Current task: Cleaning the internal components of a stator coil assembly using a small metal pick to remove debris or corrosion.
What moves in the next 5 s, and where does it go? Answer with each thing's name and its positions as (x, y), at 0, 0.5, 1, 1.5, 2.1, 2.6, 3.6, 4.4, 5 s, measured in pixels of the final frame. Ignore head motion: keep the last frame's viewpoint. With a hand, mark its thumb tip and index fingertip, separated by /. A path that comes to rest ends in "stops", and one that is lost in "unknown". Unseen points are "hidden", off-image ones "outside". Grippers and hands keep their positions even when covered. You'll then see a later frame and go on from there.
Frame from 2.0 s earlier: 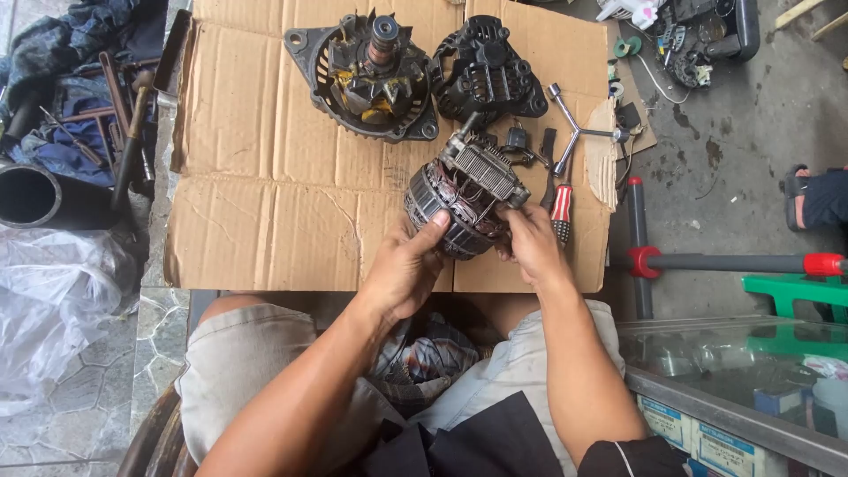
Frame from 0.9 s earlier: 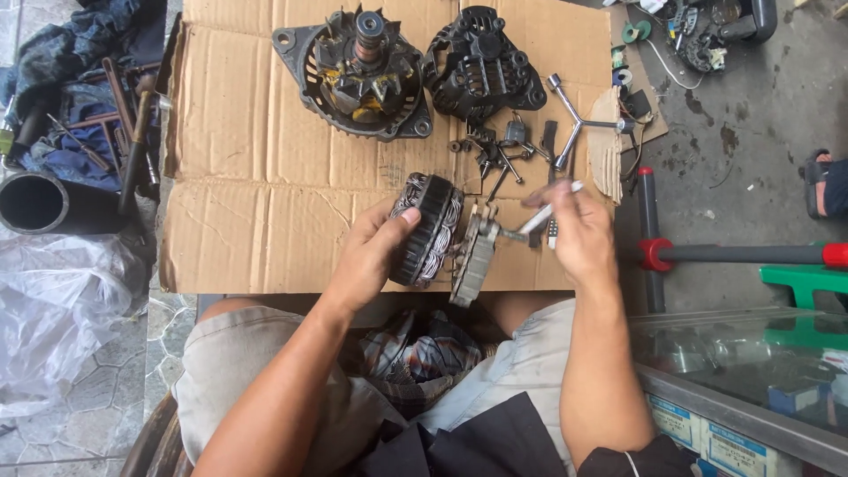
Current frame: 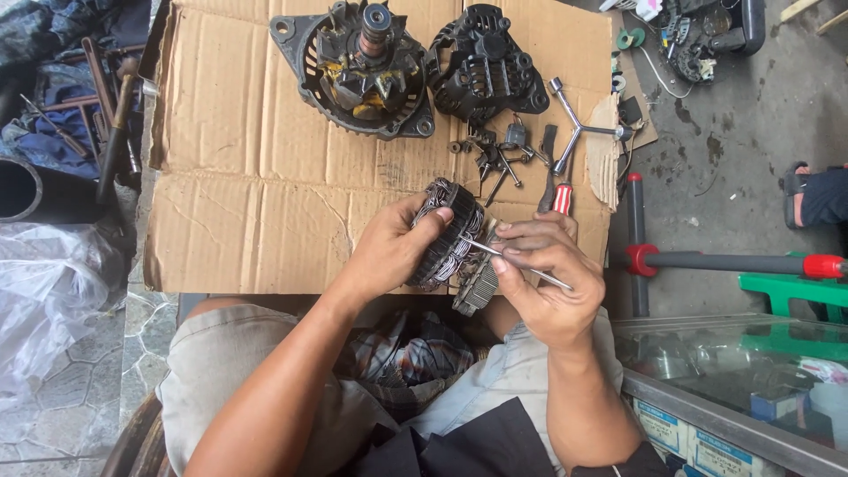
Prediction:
stator coil with finned rectifier: (453, 246) (453, 246) (452, 245) (453, 244) (453, 244) (455, 244) (447, 247) (444, 216) (444, 210)
thin metal pick: (517, 264) (508, 272) (515, 265) (518, 255) (512, 265) (520, 256) (516, 251) (523, 196) (515, 211)
left hand: (448, 213)/(442, 233) (445, 210)/(439, 232) (447, 212)/(440, 234) (446, 210)/(437, 233) (446, 211)/(436, 235) (452, 214)/(438, 235) (442, 215)/(432, 230) (430, 188)/(421, 197) (450, 173)/(437, 199)
right hand: (487, 258)/(503, 263) (484, 264)/(493, 271) (492, 259)/(500, 265) (496, 248)/(503, 256) (490, 261)/(496, 266) (495, 247)/(506, 252) (494, 242)/(502, 244) (499, 195)/(507, 181) (480, 203)/(487, 205)

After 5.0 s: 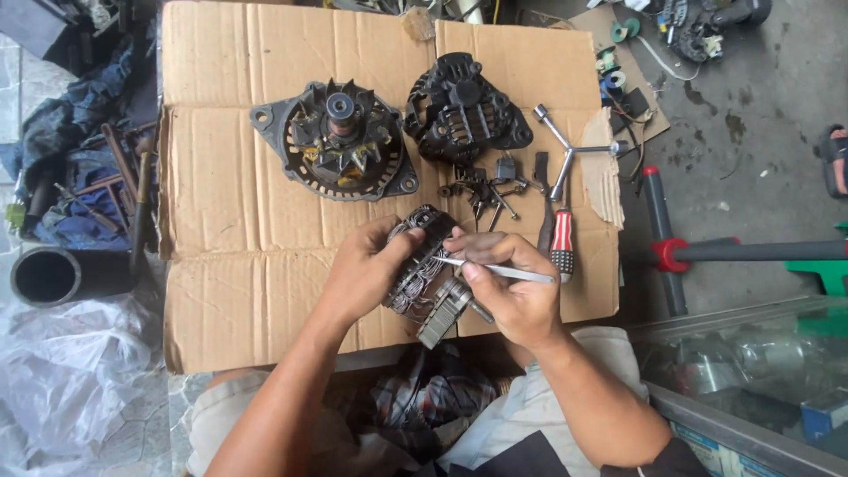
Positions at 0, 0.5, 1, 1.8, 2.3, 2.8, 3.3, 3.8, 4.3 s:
right hand: (460, 266)/(468, 265) (460, 271)/(466, 273) (461, 269)/(469, 272) (474, 259)/(477, 265) (457, 283)/(464, 285) (460, 278)/(469, 277) (464, 273)/(473, 274) (469, 266)/(479, 268) (471, 266)/(480, 267)

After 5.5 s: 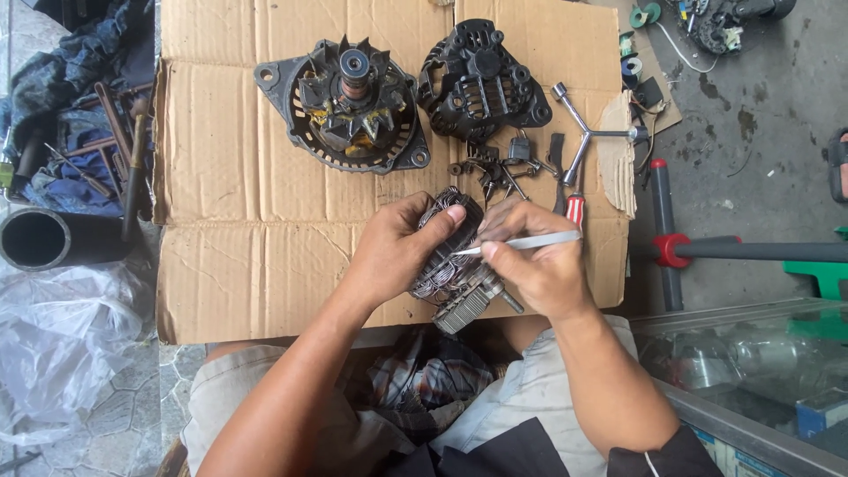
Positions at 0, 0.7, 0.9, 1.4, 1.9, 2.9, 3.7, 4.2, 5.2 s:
right hand: (481, 248)/(487, 246) (473, 253)/(480, 254) (477, 253)/(484, 251) (473, 255)/(481, 254) (479, 250)/(488, 250) (468, 260)/(483, 257) (474, 257)/(487, 255) (477, 255)/(490, 254) (479, 249)/(494, 248)

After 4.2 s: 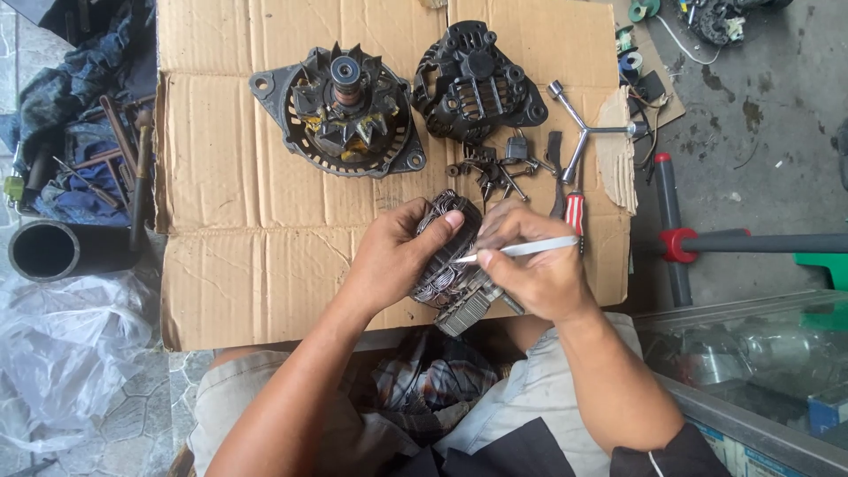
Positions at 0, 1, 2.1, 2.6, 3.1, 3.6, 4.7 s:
thin metal pick: (517, 250) (518, 247) (514, 250) (520, 246) (526, 241) (530, 239) (549, 232)
right hand: (474, 257)/(486, 255) (475, 250)/(490, 249) (470, 257)/(484, 256) (477, 251)/(487, 251) (481, 245)/(493, 245) (484, 243)/(495, 242) (513, 235)/(514, 224)

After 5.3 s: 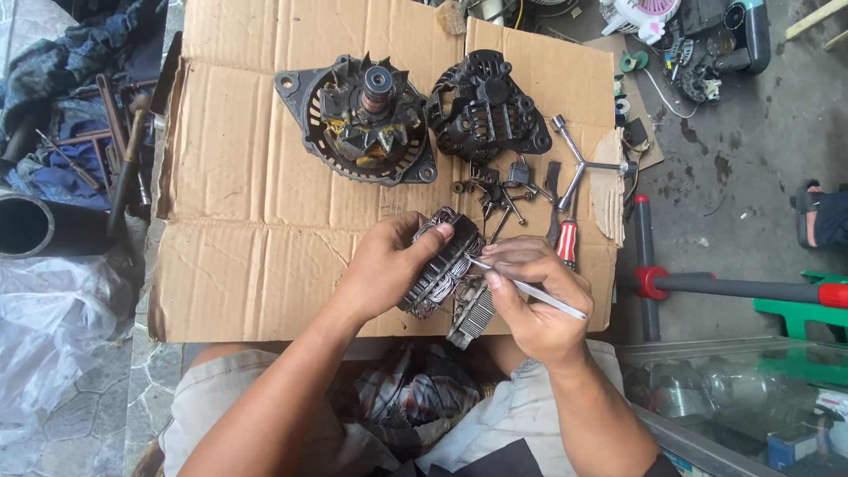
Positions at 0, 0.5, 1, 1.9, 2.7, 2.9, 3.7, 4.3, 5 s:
right hand: (485, 273)/(494, 271) (476, 274)/(481, 280) (483, 272)/(485, 281) (489, 258)/(497, 267) (483, 272)/(487, 279) (481, 274)/(482, 279) (476, 281)/(482, 289) (483, 276)/(489, 288) (479, 286)/(483, 297)

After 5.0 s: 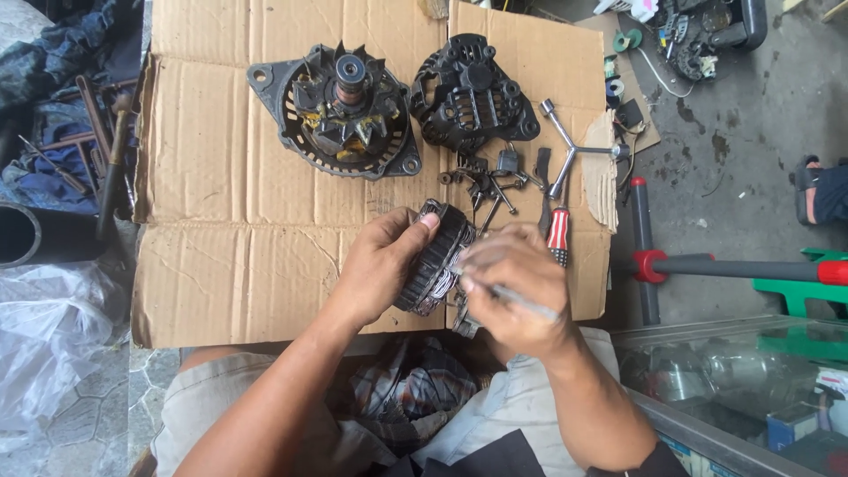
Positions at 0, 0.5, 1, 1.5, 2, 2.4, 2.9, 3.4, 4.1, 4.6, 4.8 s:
right hand: (466, 280)/(471, 292) (468, 275)/(472, 284) (473, 262)/(475, 270) (474, 269)/(474, 276) (468, 275)/(471, 283) (467, 274)/(469, 282) (462, 277)/(465, 285) (469, 271)/(470, 279) (465, 272)/(468, 281) (461, 279)/(462, 287) (462, 279)/(461, 289)

